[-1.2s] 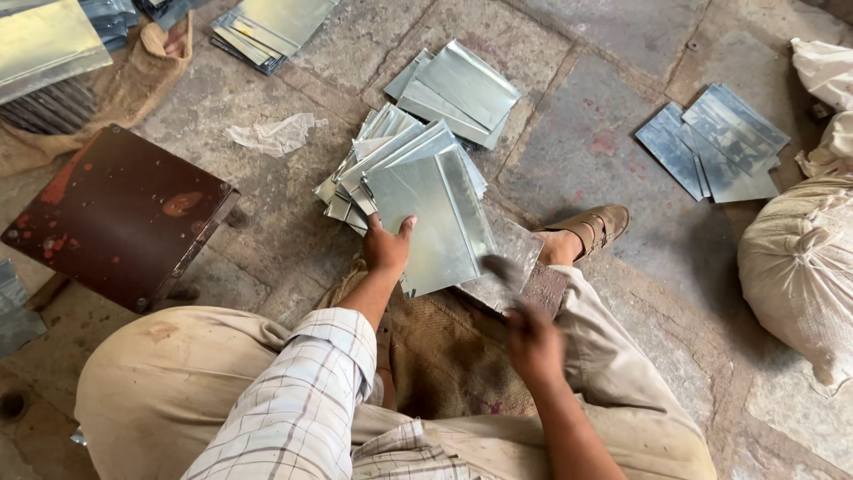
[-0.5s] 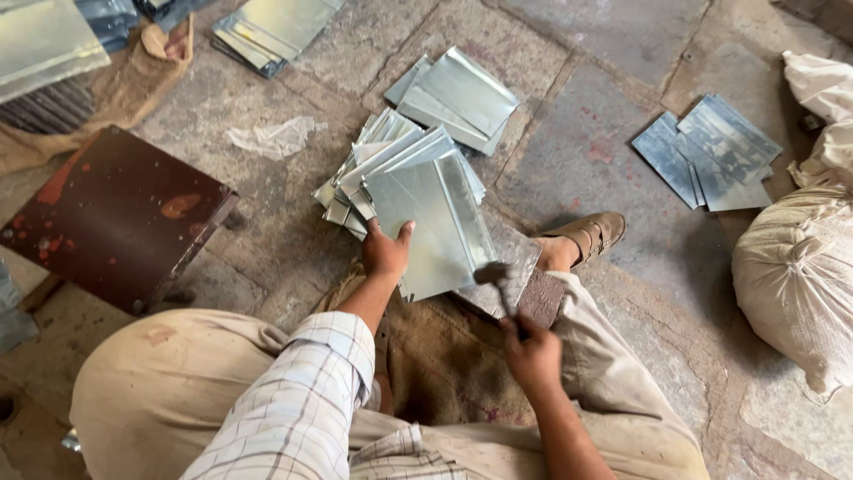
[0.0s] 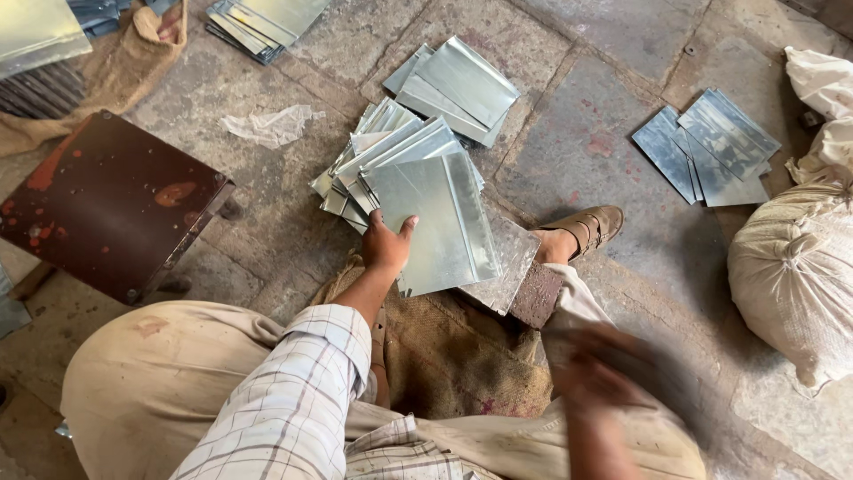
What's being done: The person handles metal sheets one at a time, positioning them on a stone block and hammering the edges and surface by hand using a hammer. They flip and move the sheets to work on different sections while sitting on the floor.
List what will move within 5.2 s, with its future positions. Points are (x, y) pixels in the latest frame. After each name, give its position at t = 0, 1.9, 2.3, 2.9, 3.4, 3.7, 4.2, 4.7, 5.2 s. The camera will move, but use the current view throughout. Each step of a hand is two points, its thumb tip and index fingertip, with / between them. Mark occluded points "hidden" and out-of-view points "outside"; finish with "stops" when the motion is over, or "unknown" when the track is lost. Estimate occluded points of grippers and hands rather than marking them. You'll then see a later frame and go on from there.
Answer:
hammer: (640, 367) (537, 302) (775, 358) (645, 253) (519, 274) (680, 353) (534, 306) (761, 354) (510, 241)
galvanized metal sheet with folded edge: (432, 223) (435, 227) (435, 229) (435, 226) (435, 230) (434, 230) (435, 237) (441, 272) (434, 272)
left hand: (415, 224)/(376, 220) (419, 223)/(380, 216) (418, 223)/(382, 216) (417, 224)/(381, 213) (418, 223)/(375, 207) (416, 225)/(375, 212) (421, 225)/(377, 207) (420, 247)/(404, 218) (412, 245)/(403, 222)
right hand: (563, 318)/(569, 298) (537, 329)/(537, 320) (750, 379)/(765, 357) (623, 320)/(620, 297) (526, 315)/(531, 300) (584, 336)/(585, 319) (525, 334)/(533, 319) (766, 375)/(734, 348) (519, 273)/(522, 270)

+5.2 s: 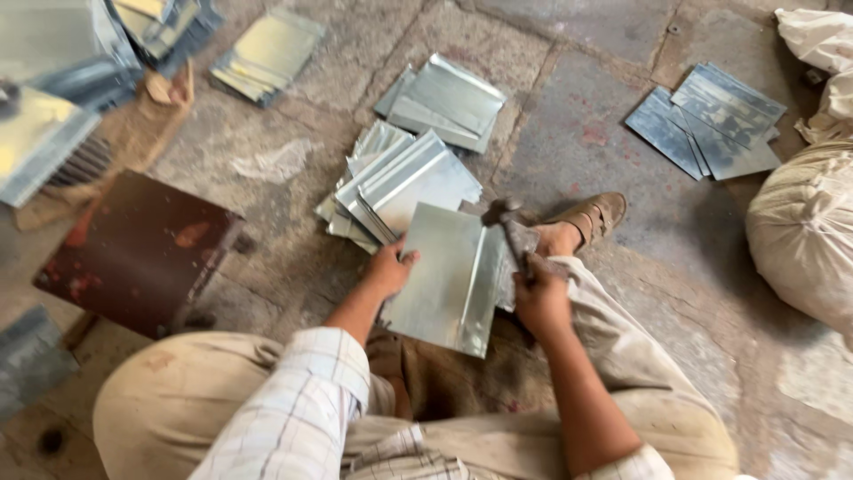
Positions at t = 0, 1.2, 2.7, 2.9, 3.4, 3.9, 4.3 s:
hammer: (512, 237) (541, 237) (518, 232) (666, 196) (504, 229) (501, 238) (692, 192)
left hand: (419, 254)/(408, 233) (424, 259)/(399, 224) (417, 258)/(393, 225) (416, 260)/(391, 227) (418, 258)/(392, 224) (421, 259)/(396, 226) (427, 254)/(400, 226)
right hand: (525, 268)/(528, 265) (531, 268)/(532, 256) (520, 272)/(526, 268) (613, 263)/(616, 255) (514, 265)/(523, 248) (511, 269)/(514, 261) (626, 260)/(629, 252)

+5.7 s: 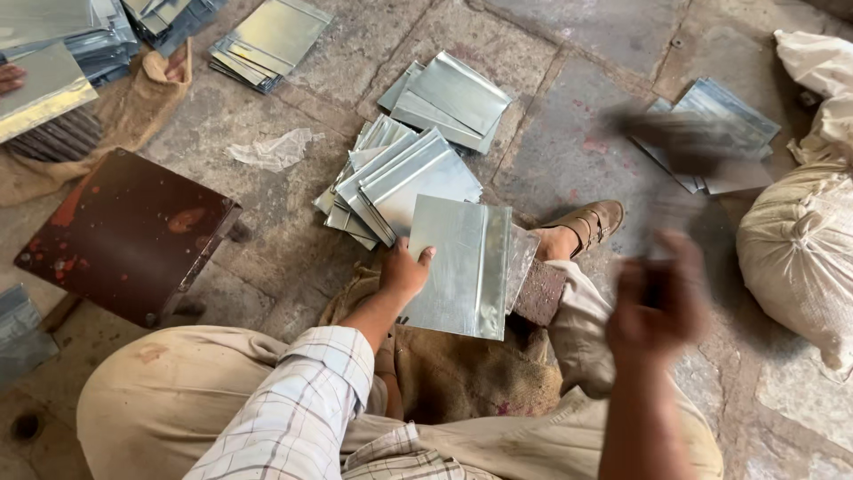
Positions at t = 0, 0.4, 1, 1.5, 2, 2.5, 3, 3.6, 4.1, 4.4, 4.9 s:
hammer: (676, 187) (504, 267) (578, 262) (753, 307) (564, 224) (501, 276) (717, 339) (772, 289) (550, 251) (658, 317) (634, 278)
galvanized metal sheet with folded edge: (456, 267) (459, 265) (460, 265) (458, 262) (454, 261) (451, 252) (446, 253) (447, 246) stops
left hand: (433, 253)/(411, 247) (433, 252)/(408, 247) (432, 250)/(409, 246) (431, 246)/(409, 245) (427, 243)/(401, 240) (424, 240)/(404, 242) (421, 238)/(397, 236) (416, 234)/(395, 236) stops
right hand: (625, 272)/(630, 283) (531, 302)/(534, 287) (567, 301)/(571, 295) (682, 296)/(719, 271) (568, 287)/(580, 281) (526, 321)/(530, 304) (582, 320)/(592, 304) (620, 317)/(639, 307) (559, 315)/(576, 296) (595, 331)/(589, 322) (599, 334)/(596, 321)

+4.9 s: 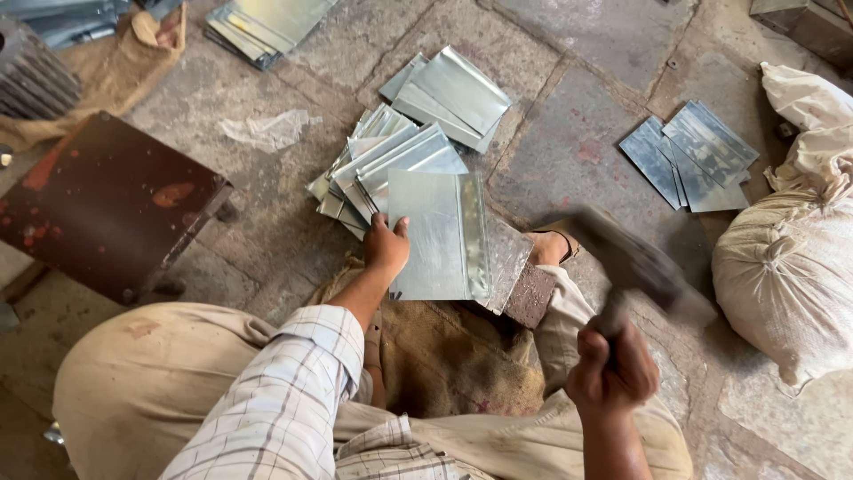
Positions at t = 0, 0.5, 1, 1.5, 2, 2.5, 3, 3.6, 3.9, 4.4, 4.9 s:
hammer: (626, 287) (543, 276) (532, 294) (643, 297) (621, 334) (629, 367) (743, 337) (748, 368) (506, 291) (713, 385) (710, 341)
galvanized metal sheet with folded edge: (437, 235) (430, 234) (522, 201) (443, 241) (438, 222) (438, 217) (435, 216) (436, 220) (436, 218) (443, 224) (444, 230)
left hand: (405, 216)/(385, 217) (403, 221)/(380, 217) (440, 213)/(437, 202) (388, 224)/(378, 230) (422, 222)/(385, 223) (431, 222)/(386, 224) (428, 222)/(384, 222) (426, 225)/(386, 224) (427, 224)/(384, 222) (430, 229)/(391, 226) (431, 235)/(390, 227)
right hand: (588, 337)/(584, 325) (537, 324)/(538, 321) (526, 327)/(521, 334) (597, 329)/(603, 325) (577, 345)/(589, 350) (528, 318)/(528, 316) (668, 329)/(682, 318) (667, 339)/(672, 323) (504, 328)/(505, 321) (663, 344)/(644, 334) (678, 335)/(649, 326)

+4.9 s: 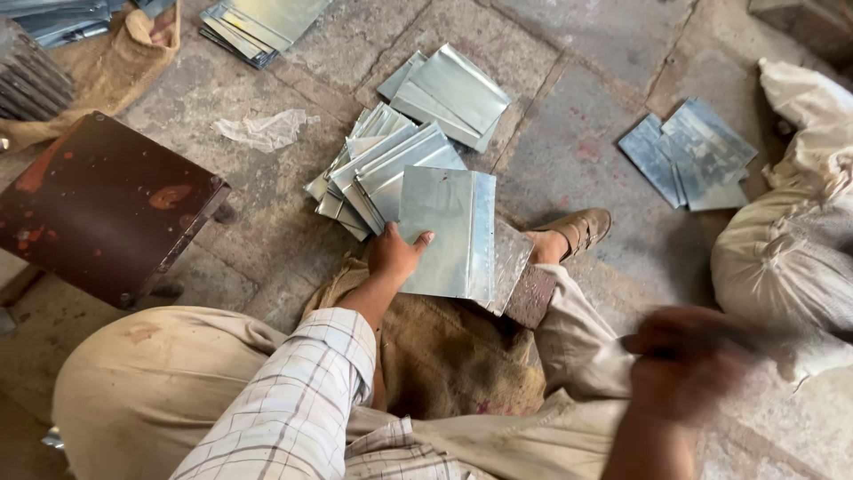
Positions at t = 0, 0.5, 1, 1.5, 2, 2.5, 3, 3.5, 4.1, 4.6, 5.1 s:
hammer: (713, 344) (545, 256) (508, 288) (741, 414) (650, 269) (520, 268) (627, 378) (743, 383) (704, 315) (532, 247) (576, 278)
galvanized metal sheet with folded edge: (445, 232) (443, 240) (445, 244) (446, 251) (439, 254) (440, 255) (440, 258) (435, 267) (428, 257) stops
left hand: (433, 238)/(392, 229) (435, 240)/(388, 217) (436, 249)/(395, 221) (433, 256)/(395, 225) (430, 259)/(394, 226) (429, 264)/(395, 227) (433, 256)/(389, 227) (431, 263)/(388, 233) (428, 255)/(386, 227) stops
right hand: (680, 338)/(652, 329) (544, 313)/(542, 325) (524, 340)/(529, 332) (721, 391)/(709, 349) (606, 330)/(598, 332) (519, 313)/(516, 318) (575, 334)/(567, 322) (653, 339)/(653, 329) (692, 355)/(686, 341) (533, 298)/(522, 312) (574, 295)/(560, 282)

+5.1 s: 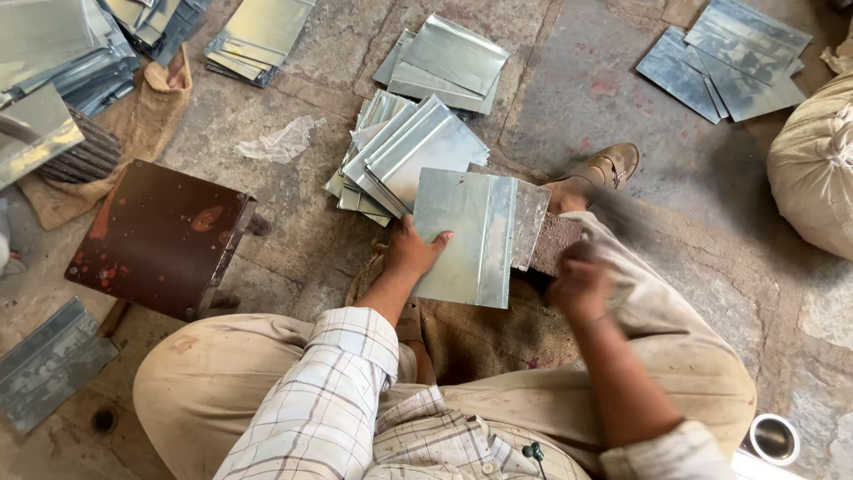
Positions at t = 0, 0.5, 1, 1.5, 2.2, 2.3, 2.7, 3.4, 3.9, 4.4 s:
hammer: (600, 224) (756, 222) (567, 150) (531, 184) (499, 236) (495, 236) (505, 230) (512, 242) (519, 261) (578, 253)
galvanized metal sheet with folded edge: (462, 237) (464, 238) (460, 243) (459, 238) (437, 222) (408, 215) (556, 53) (782, 115) stops
left hand: (452, 235)/(408, 217) (451, 236)/(408, 216) (450, 238)/(404, 218) (447, 236)/(407, 220) (407, 209)/(388, 205) (367, 199)/(368, 201) (500, 89)/(508, 93) (413, 192)/(398, 171) (402, 182)/(380, 149) (413, 140)/(393, 132)
right hand: (600, 242)/(584, 232) (662, 251)/(645, 229) (566, 221)/(565, 231) (543, 235)/(548, 247) (525, 274)/(534, 285) (513, 273)/(522, 290) (506, 281)/(514, 288) (514, 310)/(528, 280) (537, 311)/(535, 298) (603, 270)/(597, 287)

